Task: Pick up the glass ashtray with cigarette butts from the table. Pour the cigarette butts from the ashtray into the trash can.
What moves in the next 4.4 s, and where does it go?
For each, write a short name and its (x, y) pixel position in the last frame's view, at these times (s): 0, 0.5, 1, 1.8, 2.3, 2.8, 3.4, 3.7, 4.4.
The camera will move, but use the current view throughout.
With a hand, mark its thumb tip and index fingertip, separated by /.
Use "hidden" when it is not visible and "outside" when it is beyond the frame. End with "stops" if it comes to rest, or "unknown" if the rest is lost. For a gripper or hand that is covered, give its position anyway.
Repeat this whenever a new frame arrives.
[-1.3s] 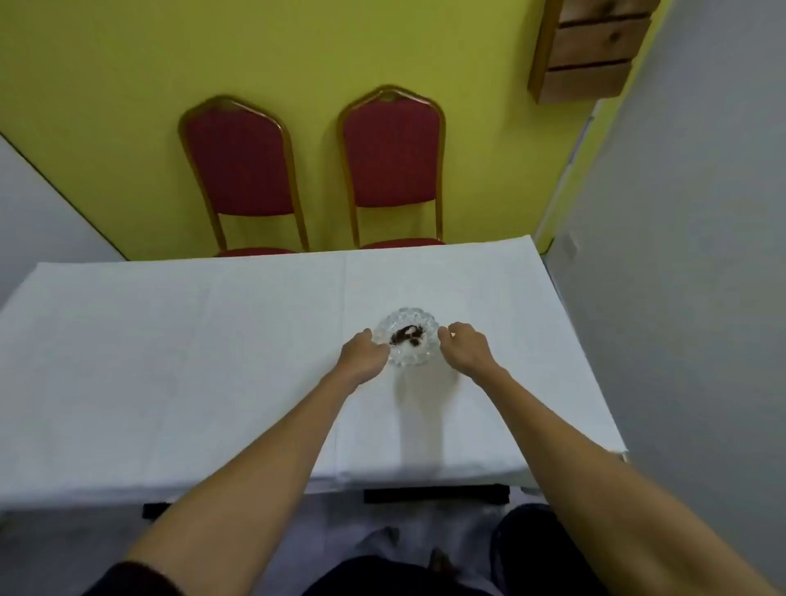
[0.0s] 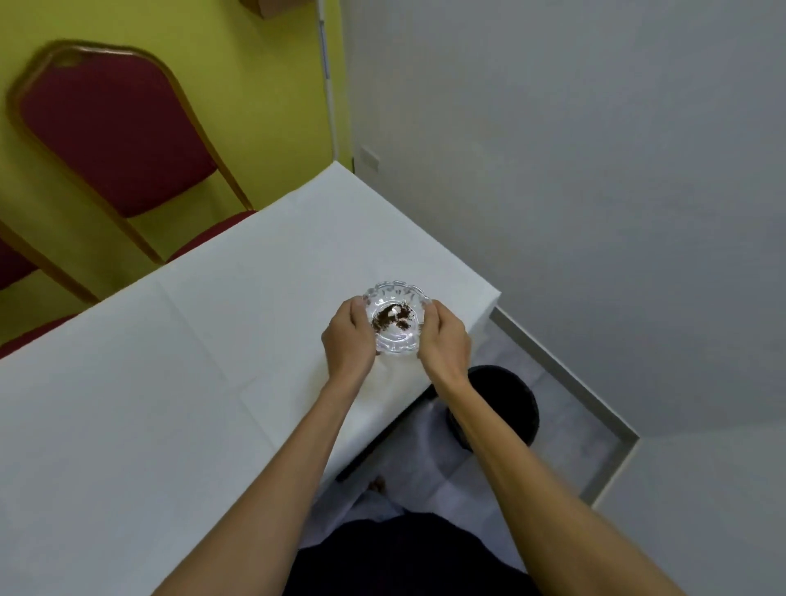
clear glass ashtray: (395, 318) (560, 398) (550, 431) (493, 420) (487, 418) (482, 415) (472, 412) stops
left hand: (351, 299)/(368, 306) (526, 371)/(529, 385) (526, 410)/(526, 420) (479, 402)/(482, 410) (472, 400)/(478, 405) (460, 392)/(459, 385) (451, 397)/(453, 379) (450, 397)/(452, 379) (456, 397)/(458, 377)
right hand: (435, 304)/(426, 330) (608, 394)/(590, 380) (588, 430)/(574, 418) (506, 425)/(508, 411) (489, 434)/(494, 425) (488, 419)/(490, 418) (487, 409)/(481, 415) stops

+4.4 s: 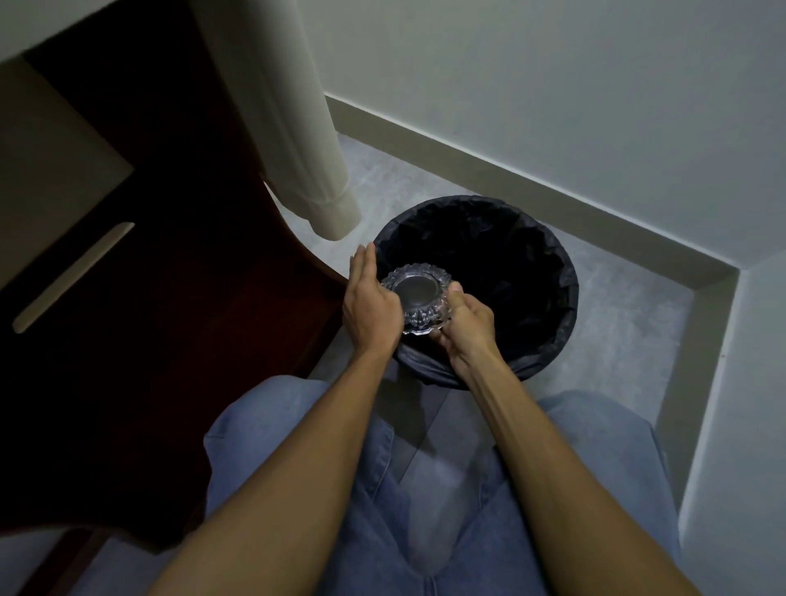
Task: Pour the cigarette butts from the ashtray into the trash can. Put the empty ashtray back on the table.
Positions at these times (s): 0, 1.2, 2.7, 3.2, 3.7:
clear glass ashtray: (418, 297) (456, 270) hidden hidden hidden
left hand: (369, 284)/(363, 240) (430, 274)/(447, 255) unknown
right hand: (451, 284)/(437, 299) (495, 261)/(495, 251) unknown

